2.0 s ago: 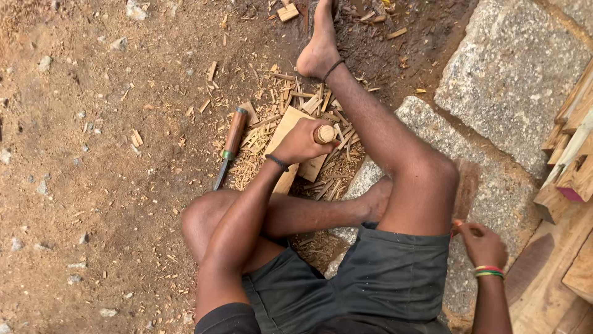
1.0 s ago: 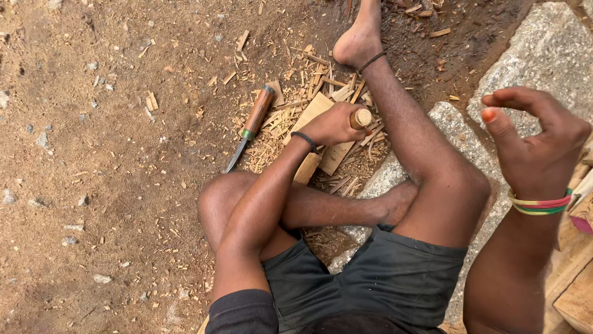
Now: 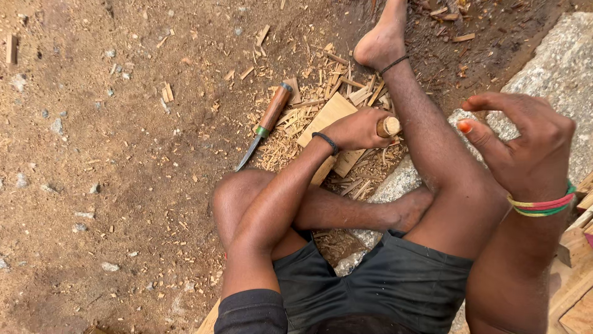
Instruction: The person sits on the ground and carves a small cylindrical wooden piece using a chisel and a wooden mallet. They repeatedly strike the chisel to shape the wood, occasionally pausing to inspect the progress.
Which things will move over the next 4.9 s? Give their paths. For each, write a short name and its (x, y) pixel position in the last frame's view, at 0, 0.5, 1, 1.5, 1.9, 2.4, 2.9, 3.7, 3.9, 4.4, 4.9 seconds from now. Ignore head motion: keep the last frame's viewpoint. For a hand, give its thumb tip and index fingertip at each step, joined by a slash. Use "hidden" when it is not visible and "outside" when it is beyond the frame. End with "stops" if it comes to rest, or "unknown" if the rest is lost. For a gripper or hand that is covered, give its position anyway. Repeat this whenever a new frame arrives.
wide chisel with tan wooden handle: (387, 128) hidden hidden hidden (336, 137) (324, 102) (358, 124) hidden hidden hidden (310, 94)
left hand: (394, 145)/(392, 131) (383, 151)/(390, 131) (369, 151)/(370, 137) (360, 155)/(363, 139) (353, 146)/(345, 139) (350, 101)/(341, 105) (378, 136)/(364, 132) (360, 143)/(357, 134) (359, 144)/(357, 136) (347, 141)/(347, 138) (334, 84)/(322, 90)
right hand: (458, 118)/(474, 104) (360, 96)/(366, 104) (346, 85)/(357, 92) (329, 114)/(348, 120) (352, 125)/(332, 127) (472, 146)/(443, 142) (426, 153)/(416, 153) (339, 116)/(338, 117) (353, 113)/(347, 106) (327, 135)/(328, 128) (367, 146)/(368, 136)

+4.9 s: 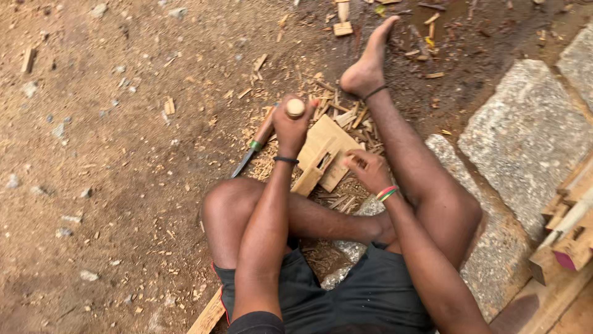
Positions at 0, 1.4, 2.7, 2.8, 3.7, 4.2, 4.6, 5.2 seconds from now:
wide chisel with tan wooden handle: (295, 109) (319, 118) (291, 158) stops
long wooden beam with mortise slot: (310, 176) (310, 176) (310, 176) (337, 182) (306, 173) (315, 168) (317, 176) (323, 165)
left hand: (316, 101)/(306, 107) (334, 117)/(319, 112) (237, 288)/(220, 276) (238, 279)/(220, 266) (224, 292)/(212, 285) (234, 275)/(221, 267) (241, 274)/(230, 270) (239, 271)/(232, 269)
right hand: (347, 161)/(350, 153) (396, 122)/(399, 111) (375, 206)/(376, 194) (376, 209)/(379, 196) (381, 213)/(381, 204) (389, 220)/(389, 212) (387, 225)/(387, 217) (381, 214)/(383, 208)

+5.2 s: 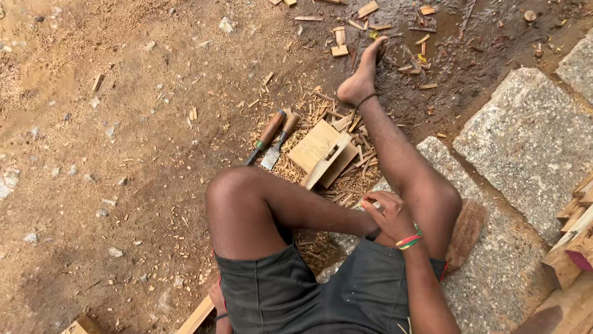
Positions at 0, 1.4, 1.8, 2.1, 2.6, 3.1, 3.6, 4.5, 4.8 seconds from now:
wide chisel with tan wooden handle: (281, 140) (281, 140) (284, 149) (297, 130) (336, 127) (353, 142) (340, 146) (377, 157) (376, 158)
wooden mallet: (465, 235) (465, 235) (465, 235) (476, 246) (472, 257) (479, 254) (516, 255) (451, 239) (456, 237)
left hand: (236, 268)/(230, 267) (238, 143)/(230, 145) (297, 127)/(286, 122) (300, 137)/(286, 129) (340, 126)/(339, 118) (364, 161)/(362, 156) (348, 167)/(346, 159) (385, 176)/(383, 162) (382, 177)/(387, 162)
right hand: (364, 203)/(367, 198) (389, 201)/(389, 197) (490, 246)/(491, 247) (468, 278)/(479, 285) (451, 277)/(447, 278) (458, 279)/(461, 276) (453, 286)/(461, 281) (440, 290)/(445, 286) (442, 288)/(445, 283)

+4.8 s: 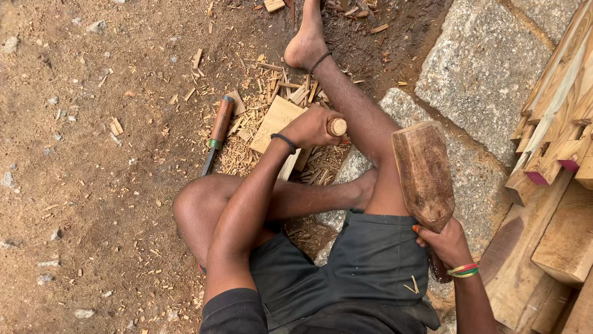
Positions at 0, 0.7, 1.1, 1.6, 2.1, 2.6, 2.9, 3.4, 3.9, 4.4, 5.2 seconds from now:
wide chisel with tan wooden handle: (335, 128) (343, 130) (343, 130) (339, 114) (343, 129) (340, 125) (343, 121) (344, 128) (344, 125) (342, 118) (343, 123)
wooden mallet: (425, 184) (425, 184) (425, 182) (437, 190) (438, 191) (442, 190) (440, 190) (439, 188) (433, 188) (430, 190) (478, 163)
left hand: (344, 145)/(345, 127) (347, 144)/(344, 133) (347, 146)/(347, 133) (343, 132)/(342, 119) (347, 144)/(353, 124) (345, 143)/(349, 122) (344, 138)/(347, 124) (346, 145)/(351, 126) (346, 143)/(348, 126) (345, 135)/(343, 123) (345, 137)/(344, 125)
right hand: (419, 229)/(420, 223) (418, 229)/(419, 225) (418, 227)/(420, 225) (426, 233)/(430, 227) (427, 233)/(435, 227) (429, 231)/(437, 225) (429, 232)/(436, 226) (428, 230)/(433, 227) (424, 228)/(434, 222) (424, 230)/(432, 224) (436, 188)/(470, 181)

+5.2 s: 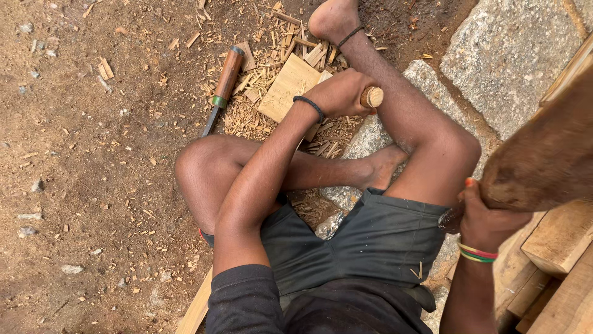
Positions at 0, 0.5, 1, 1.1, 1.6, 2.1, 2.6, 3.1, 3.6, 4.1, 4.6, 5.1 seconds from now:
wide chisel with tan wooden handle: (371, 97) (360, 87) (356, 94) (353, 95) hidden hidden hidden hidden (275, 60) (323, 87) (337, 96) (340, 101)
wooden mallet: (537, 162) (436, 104) (413, 104) (446, 113) (403, 103) (391, 100) (384, 98) (403, 108) (474, 183) (471, 166) stops
left hand: (372, 114)/(373, 99) (371, 112)/(377, 90) (366, 112)/(371, 90) (362, 112)/(364, 96) (354, 110)/(358, 94) (333, 108)/(336, 92) (320, 110)/(320, 96) (335, 116)/(342, 102) (301, 67)/(295, 67) (339, 102)/(332, 97) (349, 110)/(348, 90) (348, 114)/(348, 94)
right hand: (467, 180)/(507, 177) (412, 166)/(461, 126) (411, 160)/(453, 125) (420, 169)/(460, 141) (407, 154)/(443, 116) (400, 144)/(434, 104) (397, 145)/(428, 103) (401, 155)/(436, 120) (442, 213)/(467, 216) (489, 168)/(492, 163) (509, 74)/(499, 77) (499, 26)/(459, 11)

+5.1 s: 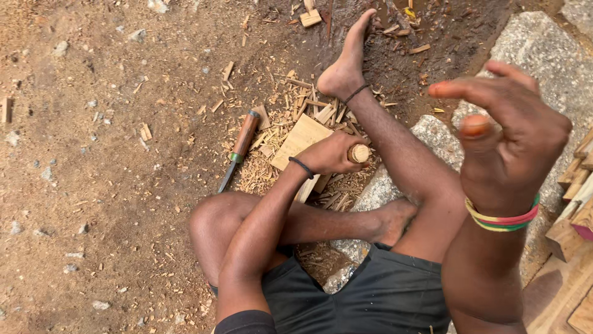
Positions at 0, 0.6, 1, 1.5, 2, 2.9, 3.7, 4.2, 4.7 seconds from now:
wide chisel with tan wooden handle: (358, 154) (352, 150) (338, 154) (334, 145) (326, 142) hidden (340, 160) (339, 168) hidden
left hand: (365, 168)/(366, 147) (357, 167)/(361, 148) (344, 169)/(349, 147) (342, 161)/(344, 154) (346, 158)/(336, 153) (348, 167)/(347, 155) (342, 171)/(349, 156) (347, 178)/(350, 161) (346, 163)/(347, 150)
right hand: (470, 129)/(445, 103) (374, 100)/(378, 96) (323, 114)/(334, 121) (342, 121)/(337, 125) (404, 154)/(375, 144) (307, 137)/(315, 119) (331, 132)/(330, 124) (345, 140)/(324, 125) (325, 129)/(327, 132)

